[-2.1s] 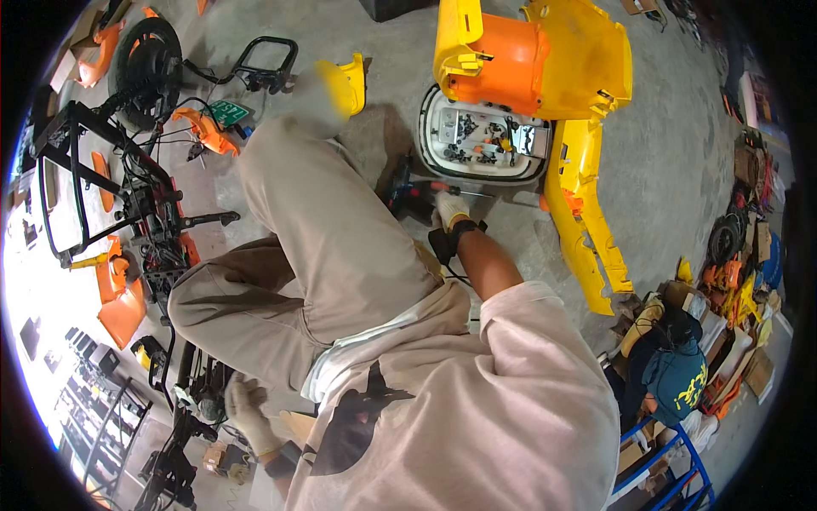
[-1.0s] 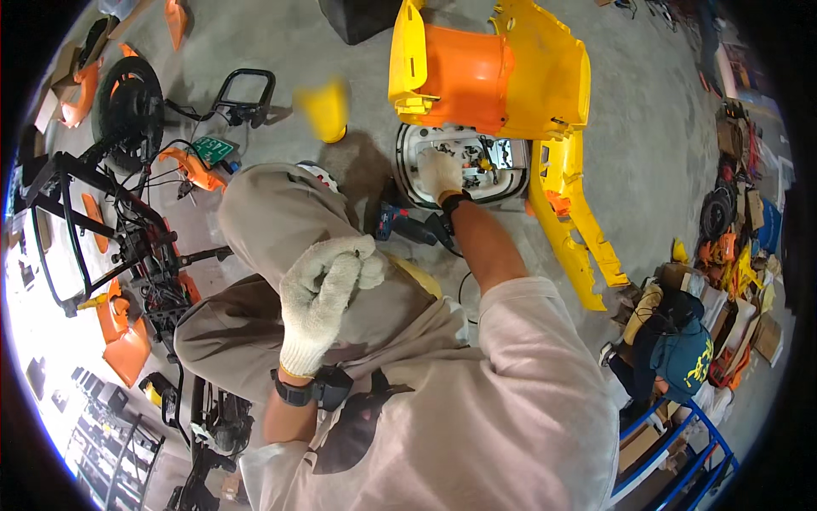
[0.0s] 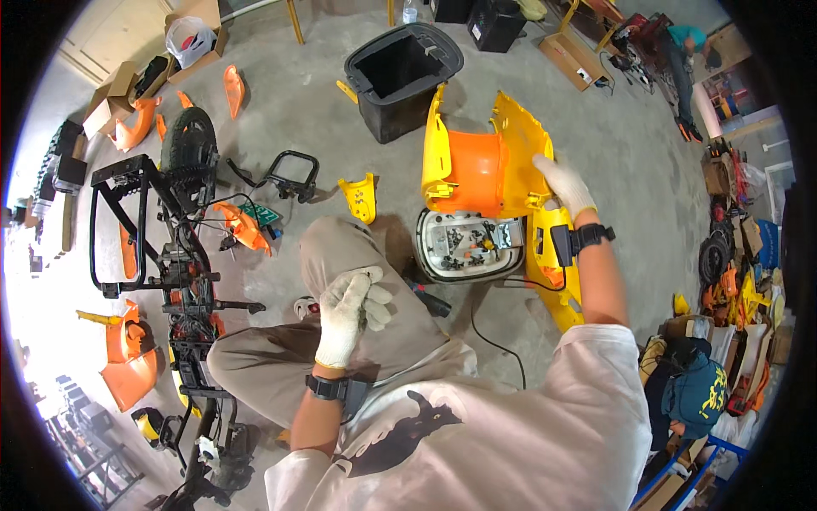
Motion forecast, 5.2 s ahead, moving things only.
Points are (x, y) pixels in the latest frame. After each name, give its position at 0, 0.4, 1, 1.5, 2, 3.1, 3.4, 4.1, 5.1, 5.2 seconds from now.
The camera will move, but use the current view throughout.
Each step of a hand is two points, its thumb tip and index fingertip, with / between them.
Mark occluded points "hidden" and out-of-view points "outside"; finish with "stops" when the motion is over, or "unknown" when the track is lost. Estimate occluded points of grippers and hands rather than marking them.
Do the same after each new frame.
yellow and orange scooter fairing: (492, 166) (508, 171) (521, 114) (497, 111) (491, 103) stops
flat orange plastic panel: hidden hidden (474, 174) (474, 174) (473, 173) (447, 170) stops
left hand: (360, 277)/(376, 276) (300, 305)/(320, 299) (279, 296)/(294, 290) (275, 315)/(287, 311) (253, 342)/(263, 340) (312, 336)/(318, 325) (278, 374)/(283, 364) (294, 329)/(291, 308) (395, 257)/(385, 263) (395, 261)/(384, 267)
right hand: (539, 157)/(544, 157) (584, 172)/(588, 164) (547, 165)/(564, 152) (515, 117)/(515, 132) (463, 218)/(470, 208) (434, 247)/(438, 250) (438, 252)/(440, 251) (410, 271)/(415, 266) stops

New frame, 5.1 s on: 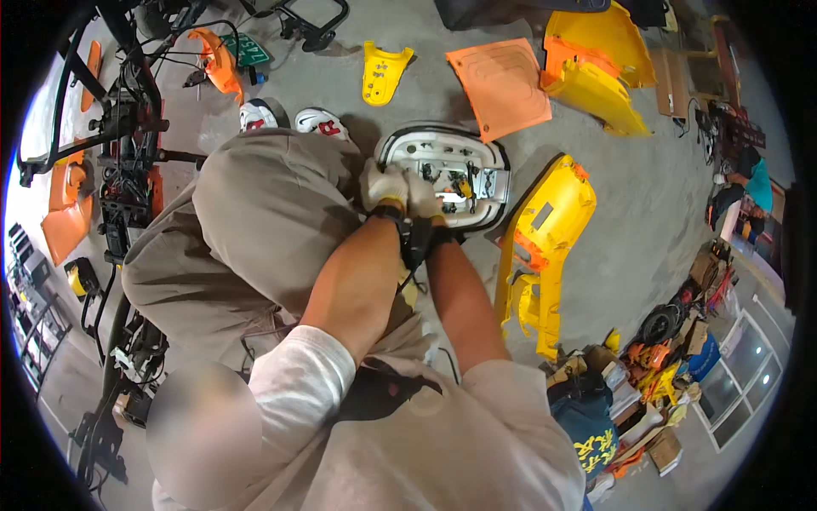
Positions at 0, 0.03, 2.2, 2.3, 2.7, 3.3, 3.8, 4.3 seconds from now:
scooter seat with white underside: (443, 179) (443, 179) (450, 184) (451, 187) (456, 183) (465, 195) (486, 209) (523, 187)
left hand: (391, 159)/(375, 159) (389, 163)/(372, 163) (82, 354)/(82, 323) (91, 385)/(90, 357) (123, 384)/(126, 365) (136, 343)/(146, 325) (202, 307)/(212, 285) (470, 179)/(455, 153)
right hand: (397, 177)/(403, 180) (396, 179)/(404, 179) (432, 229)/(439, 224) (450, 220)/(442, 210) (472, 217)/(457, 209) (484, 237)/(469, 225) (497, 251)/(482, 238) (525, 229)/(512, 216)

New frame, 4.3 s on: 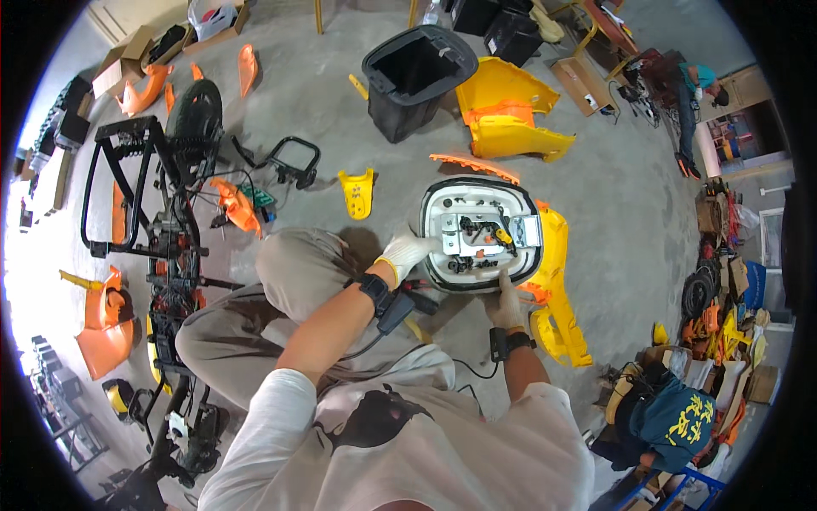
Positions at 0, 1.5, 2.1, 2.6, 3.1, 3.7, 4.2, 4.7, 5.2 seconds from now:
scooter seat with white underside: (480, 235) (276, 153) (164, 228) (201, 301) (195, 358) (144, 356) (139, 350) (163, 360) (164, 357)
left hand: (435, 244)/(421, 233) (208, 259)/(203, 263) (170, 354)/(172, 347) (217, 421)/(212, 409) (237, 454)/(227, 440) (204, 433)/(184, 412) (201, 422)/(175, 404) (220, 428)/(198, 409) (228, 420)/(214, 404)
right hand: (504, 270)/(492, 267) (440, 237)/(433, 237) (433, 199)/(438, 191) (403, 213)/(400, 214) (210, 385)/(188, 375) (176, 326)/(171, 279) (170, 320)/(157, 274) (188, 321)/(183, 273) (178, 317)/(175, 278)

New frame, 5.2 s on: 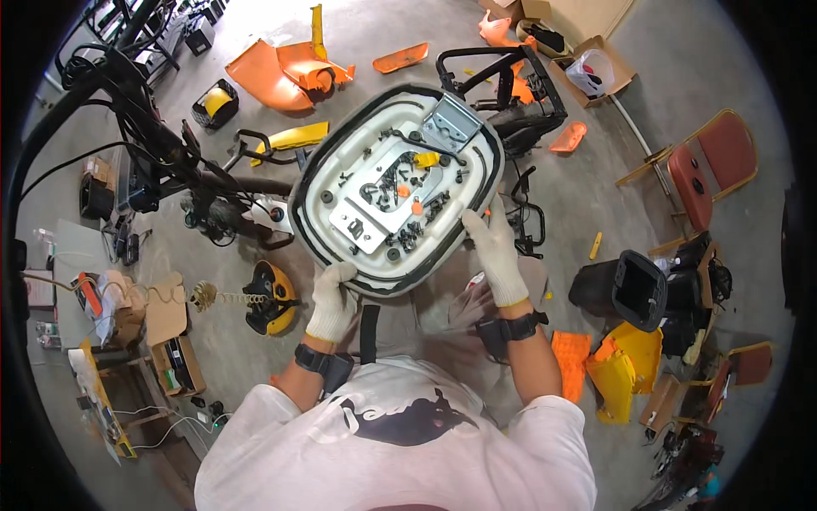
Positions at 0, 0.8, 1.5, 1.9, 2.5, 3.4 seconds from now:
scooter seat with white underside: (396, 189) (419, 167) (419, 169) (417, 194) (417, 221) (422, 220)
L-shaped socket wrench: (426, 144) (426, 144) (426, 144) (426, 144) (458, 180) (518, 150)
left hand: (346, 272)/(350, 249) (364, 244)/(365, 224) (369, 237)/(363, 215) (357, 267)/(356, 234) (352, 288)/(360, 265) (348, 279)/(352, 262)
right hand: (468, 211)/(482, 190) (508, 186)/(516, 171) (371, 205)/(379, 194) (367, 232)/(368, 222) (479, 191)/(470, 178) (529, 141)/(523, 125)

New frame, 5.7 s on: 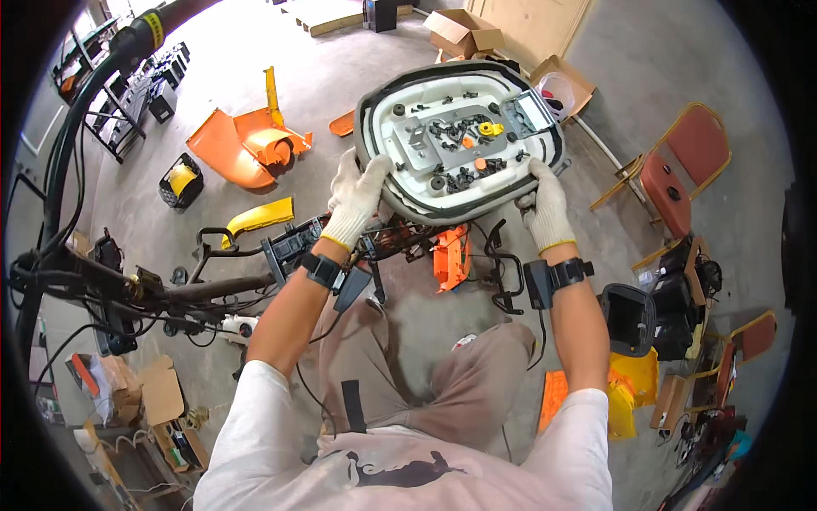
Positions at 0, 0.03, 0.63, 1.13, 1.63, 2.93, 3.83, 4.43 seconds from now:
L-shaped socket wrench: (559, 167) (560, 166) hidden hidden hidden hidden hidden (544, 83)
left hand: (388, 159)/(361, 152) (386, 157)/(359, 147) (394, 128)/(392, 108) (393, 139)/(394, 115) (396, 127)/(391, 112) (386, 130)/(389, 113) stops
right hand: (530, 158)/(529, 167) (531, 158)/(530, 168) (502, 122)/(504, 121) (404, 138)/(418, 135) (407, 135)/(417, 129) (485, 96)/(477, 90) (522, 122)/(542, 109) (536, 89)/(545, 87)

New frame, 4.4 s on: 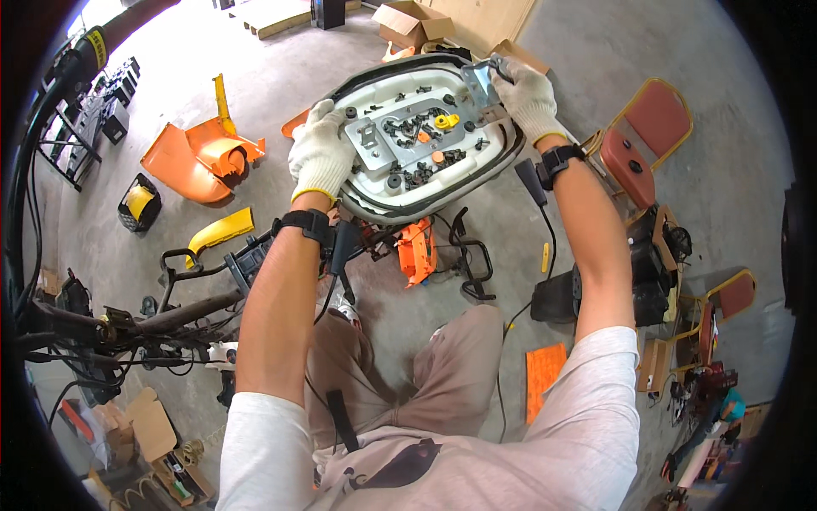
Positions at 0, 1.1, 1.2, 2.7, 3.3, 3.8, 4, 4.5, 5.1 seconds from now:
scooter seat with white underside: (419, 137) (332, 104) (329, 103) (348, 83) (366, 101) (384, 120) (414, 134) (419, 137) (421, 137)
silver metal hinge bracket: (483, 89) (475, 374) (475, 374) (488, 377) (488, 377) (488, 377) (488, 377) hidden hidden
L-shaped socket wrench: (500, 69) hidden hidden (487, 398) (487, 398) (487, 398) (487, 398) hidden hidden
red and black screwdriver: hidden hidden hidden (462, 421) (463, 426) (508, 413) (547, 354) (540, 186) (522, 179)
left hand: (341, 131)/(342, 112) (265, 102)/(265, 95) (262, 103)/(261, 97) (279, 84)/(276, 81) (277, 97)/(277, 89) (296, 126)/(301, 109) (333, 121)/(329, 109) (342, 127)/(344, 119) (343, 129)/(346, 120)
right hand: (493, 76)/(502, 73) (484, 387)/(481, 391) (482, 388)/(479, 393) (500, 411)/(497, 408) (460, 424)/(453, 428) (507, 409)/(502, 413) (546, 360)/(538, 355) (556, 205)/(555, 182) (534, 174)/(527, 179)

